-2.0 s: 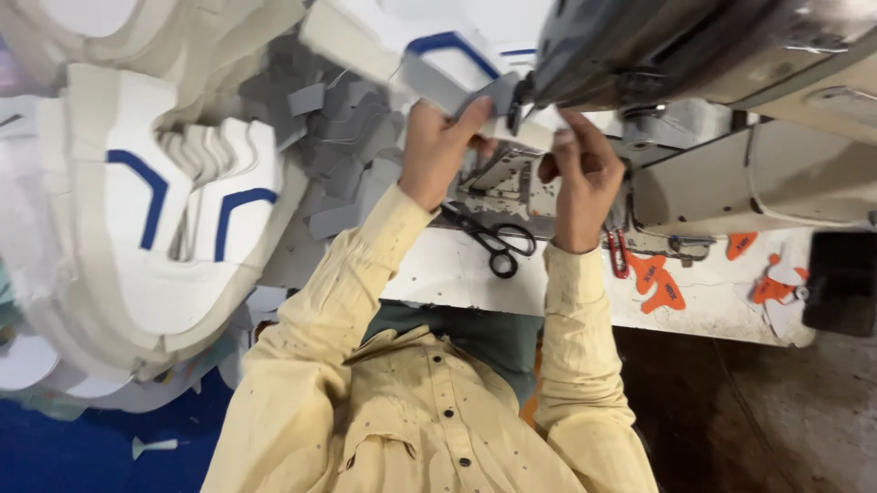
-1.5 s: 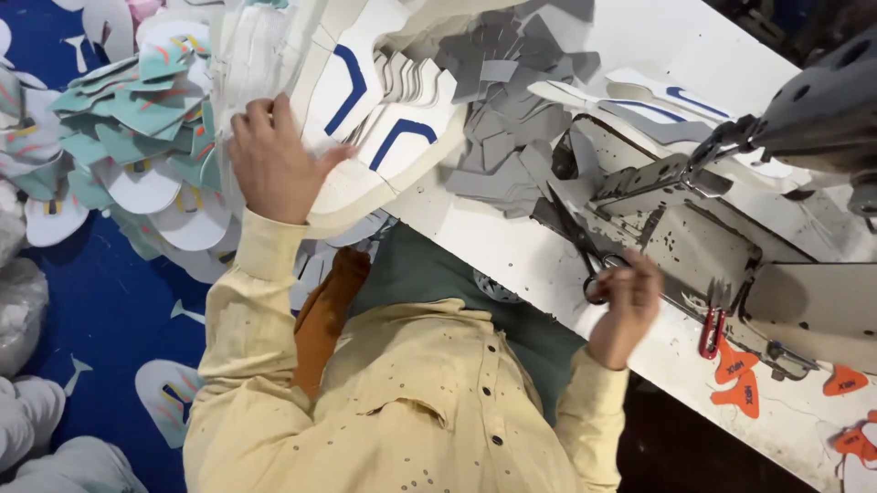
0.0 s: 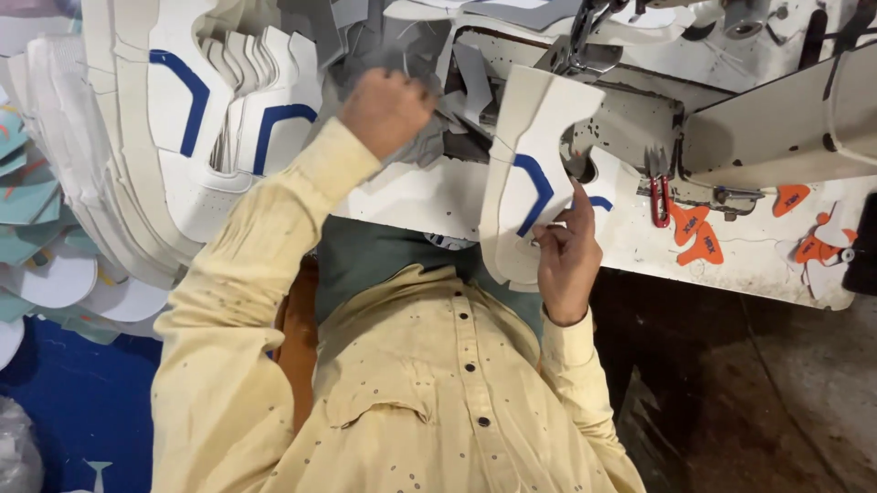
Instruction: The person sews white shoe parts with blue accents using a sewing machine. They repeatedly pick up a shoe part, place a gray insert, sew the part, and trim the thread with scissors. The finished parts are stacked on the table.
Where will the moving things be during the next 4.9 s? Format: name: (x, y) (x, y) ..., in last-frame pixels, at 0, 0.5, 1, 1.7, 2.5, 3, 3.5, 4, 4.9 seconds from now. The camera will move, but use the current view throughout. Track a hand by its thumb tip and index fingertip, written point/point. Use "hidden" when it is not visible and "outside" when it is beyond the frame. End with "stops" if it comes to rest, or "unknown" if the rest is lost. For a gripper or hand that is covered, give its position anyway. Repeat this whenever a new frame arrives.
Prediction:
white shoe upper with blue stripes: (541, 178) (506, 164) (502, 177) (501, 179) (499, 175) (502, 185) (540, 182) (571, 182) (499, 124)
gray angled insert: hidden (410, 156) (458, 187) (460, 192) (456, 188) (465, 217) (492, 212) (508, 222) (454, 103)
left hand: (411, 113)/(414, 106) (412, 183)/(390, 136) (456, 208)/(441, 207) (457, 211)/(447, 207) (478, 224)/(472, 201) (462, 197)/(467, 179) (505, 179)/(503, 155) (551, 172)/(531, 167) (525, 87)/(526, 93)
right hand: (543, 229)/(580, 183) (517, 208)/(542, 154) (515, 208)/(531, 151) (499, 226)/(531, 153) (495, 227)/(524, 151) (499, 249)/(536, 177) (512, 249)/(559, 200) (520, 248)/(553, 226) (449, 162)/(478, 144)

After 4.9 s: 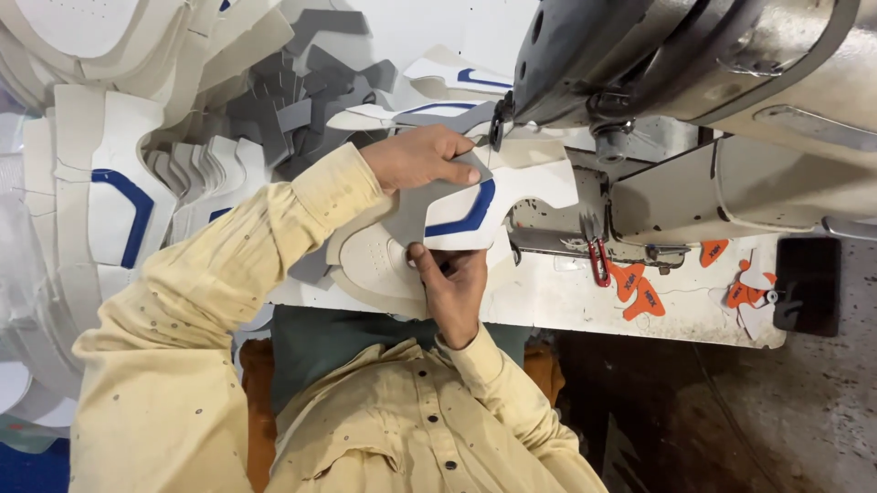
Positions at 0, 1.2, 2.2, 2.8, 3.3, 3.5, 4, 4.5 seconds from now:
white shoe upper with blue stripes: (438, 101) (438, 101) (426, 90) (409, 89) hidden hidden hidden hidden
white shoe upper with blue stripes: (459, 212) (521, 204) (512, 207) (512, 207) (512, 207) (512, 207) (513, 202) (508, 211)
gray angled insert: (418, 199) (493, 198) (489, 199) (489, 199) (489, 199) (489, 199) (481, 194) (480, 201)
black scissors: hidden hidden (466, 288) (454, 226) (406, 298) (419, 284) (414, 277) (414, 277)
left hand: (478, 179)/(480, 183) (488, 194)/(478, 163) (403, 108)/(398, 98) (394, 107)/(393, 97) unknown
right hand: (419, 247)/(443, 228) (523, 242)/(531, 218) (483, 320)/(484, 302) (498, 244)/(435, 256) (411, 305)/(417, 312) (423, 311)/(433, 286) (537, 228)/(523, 222) (513, 236)/(518, 238)

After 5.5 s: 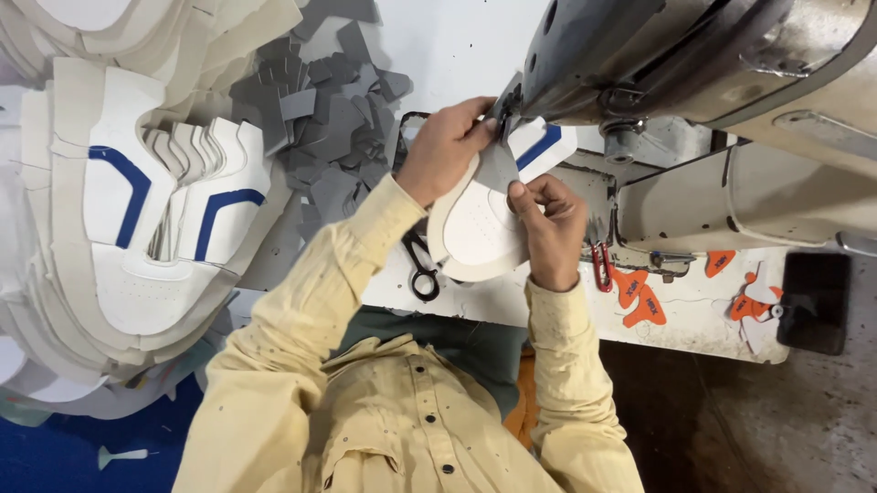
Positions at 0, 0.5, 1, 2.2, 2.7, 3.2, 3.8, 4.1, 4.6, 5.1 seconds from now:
white shoe upper with blue stripes: (504, 178) (494, 161) (496, 146) (501, 123) (496, 120) (468, 107) (477, 104) stops
white shoe upper with blue stripes: (151, 226) (151, 226) (151, 226) (151, 226) (151, 226) (151, 226) (151, 226) (157, 228) (175, 221) (509, 255)
gray angled insert: (496, 157) (484, 140) (480, 105) (452, 107) (450, 112) (441, 136) stops
left hand: (494, 122)/(499, 107) (484, 145)/(492, 102) (492, 122)/(506, 93) (475, 143)/(452, 106) (458, 99)/(459, 97) (461, 142)/(461, 128) (367, 196)/(352, 170) (150, 269)/(30, 253) (186, 258)/(98, 231) (475, 301)/(476, 274)
right hand: (513, 187)/(515, 204) (493, 176)/(488, 192) (506, 171)/(502, 176) (527, 206)/(548, 167) (539, 194)/(554, 158) (543, 175)/(556, 142) (572, 186)/(609, 154) (481, 246)/(485, 223) (440, 291)/(429, 283) (523, 307)/(558, 280)

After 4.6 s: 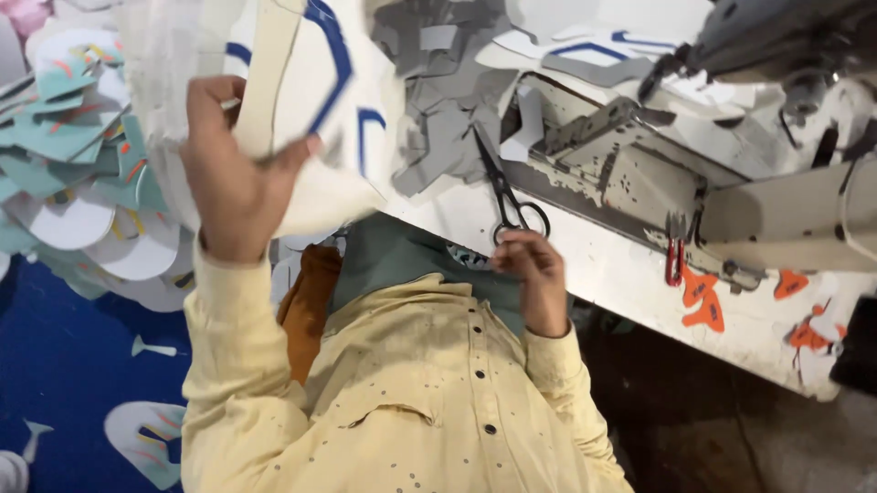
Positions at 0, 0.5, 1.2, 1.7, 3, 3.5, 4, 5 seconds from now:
white shoe upper with blue stripes: (312, 103) (605, 216) (566, 215) (557, 206) (552, 201) (559, 213) (593, 232) (604, 152)
gray angled insert: hidden hidden (431, 136) (520, 215) (513, 220) (520, 241) (536, 244) (572, 149)
left hand: (317, 140)/(252, 91) (554, 258)/(557, 233) (420, 156)/(420, 151) (501, 228)/(497, 191) (510, 239)/(505, 199) (530, 212)/(517, 188) (592, 217)/(575, 209) (625, 104)/(598, 104)
right hand: (521, 240)/(511, 232) (607, 270)/(657, 246) (563, 258)/(582, 232) (563, 243)/(574, 200) (536, 262)/(566, 211) (540, 278)/(570, 230) (527, 278)/(570, 259) (565, 201)/(600, 162)

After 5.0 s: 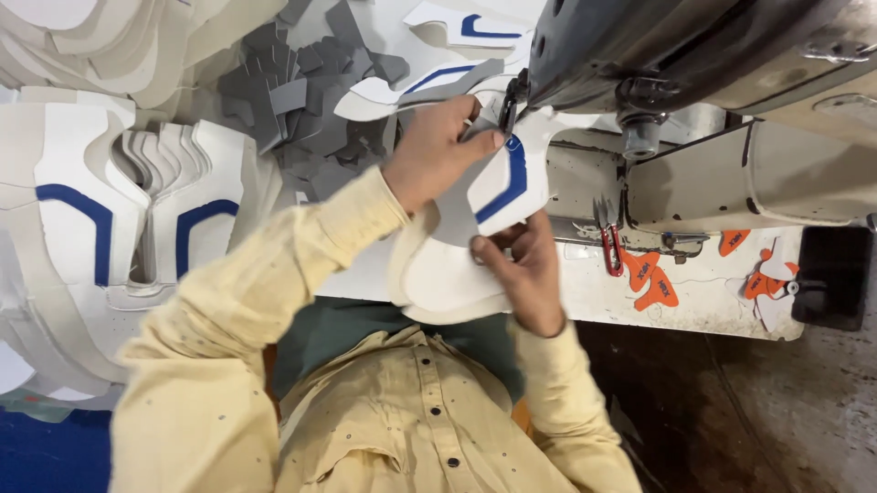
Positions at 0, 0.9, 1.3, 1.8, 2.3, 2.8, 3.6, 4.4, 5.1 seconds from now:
white shoe upper with blue stripes: (449, 68) (449, 68) (449, 68) (449, 68) (449, 68) (462, 34) (457, 37) outside hidden
white shoe upper with blue stripes: (486, 205) (528, 181) (535, 177) (531, 198) (520, 208) (520, 208) (520, 208) (520, 208) (533, 201)
gray angled insert: (445, 90) (445, 90) (445, 90) (445, 90) (445, 90) (452, 49) (445, 53) hidden hidden
gray angled insert: (456, 205) (496, 177) (508, 174) (499, 190) (490, 200) (490, 200) (490, 200) (490, 200) (501, 178)
black scissors: (404, 239) (404, 239) (404, 239) (411, 283) (450, 317) (455, 262) (440, 233) (415, 264) (441, 277)
left hand: (504, 138)/(481, 140) (493, 166)/(483, 138) (500, 145)/(485, 115) (502, 154)/(489, 115) (445, 145)/(440, 112) (402, 95)/(398, 90) (394, 94)/(392, 91) outside (525, 199)/(472, 130)
right hand: (476, 244)/(501, 195) (533, 222)/(537, 175) (574, 205)/(582, 177) (437, 294)/(442, 271) (472, 336)/(466, 318) (532, 288)/(440, 292) (505, 240)/(431, 254) (429, 294)/(446, 285) (592, 223)/(590, 196)

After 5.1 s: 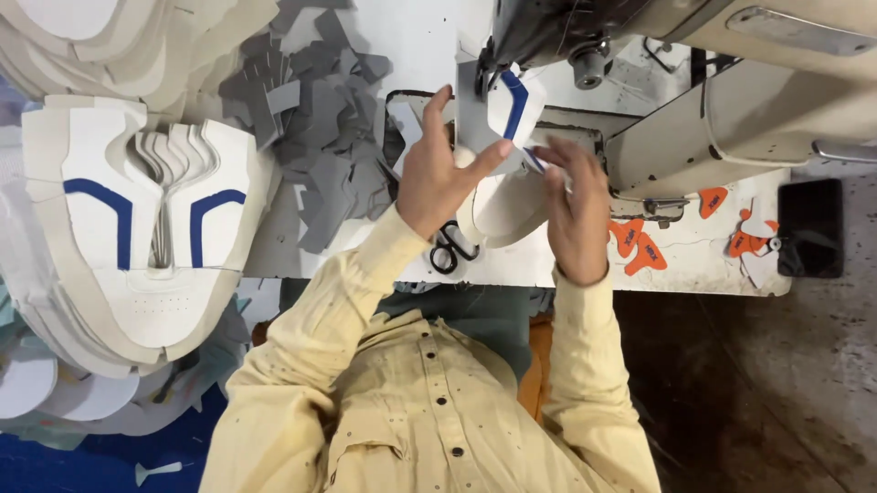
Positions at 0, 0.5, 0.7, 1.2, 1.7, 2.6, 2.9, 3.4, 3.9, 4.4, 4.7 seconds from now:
white shoe upper with blue stripes: (504, 144) (504, 149) (500, 152) (501, 146) (487, 140) (468, 112) (467, 106) (491, 112) (483, 99) (471, 86) (462, 74)
gray angled insert: (474, 123) (472, 136) (471, 140) (474, 128) (480, 120) (455, 76) (458, 59) (458, 58) (438, 78) (425, 77) (419, 76)
left hand: (500, 148)/(451, 94) (494, 155)/(461, 106) (486, 149)/(459, 111) (475, 134)/(465, 102) (478, 99)/(482, 73) (464, 98)/(474, 59) (470, 89)/(471, 51) (465, 83)/(462, 44) (457, 110)/(453, 87) (436, 88)/(431, 69) (435, 84)/(429, 77)
right hand: (562, 165)/(559, 142) (509, 175)/(515, 172) (505, 176)/(516, 176) (509, 169)/(519, 170) (495, 162)/(500, 171) (495, 138)/(489, 138) (498, 238)/(509, 200) (517, 218)/(540, 182) (510, 184)/(528, 143) (518, 161)/(527, 124) (527, 150)/(533, 116)

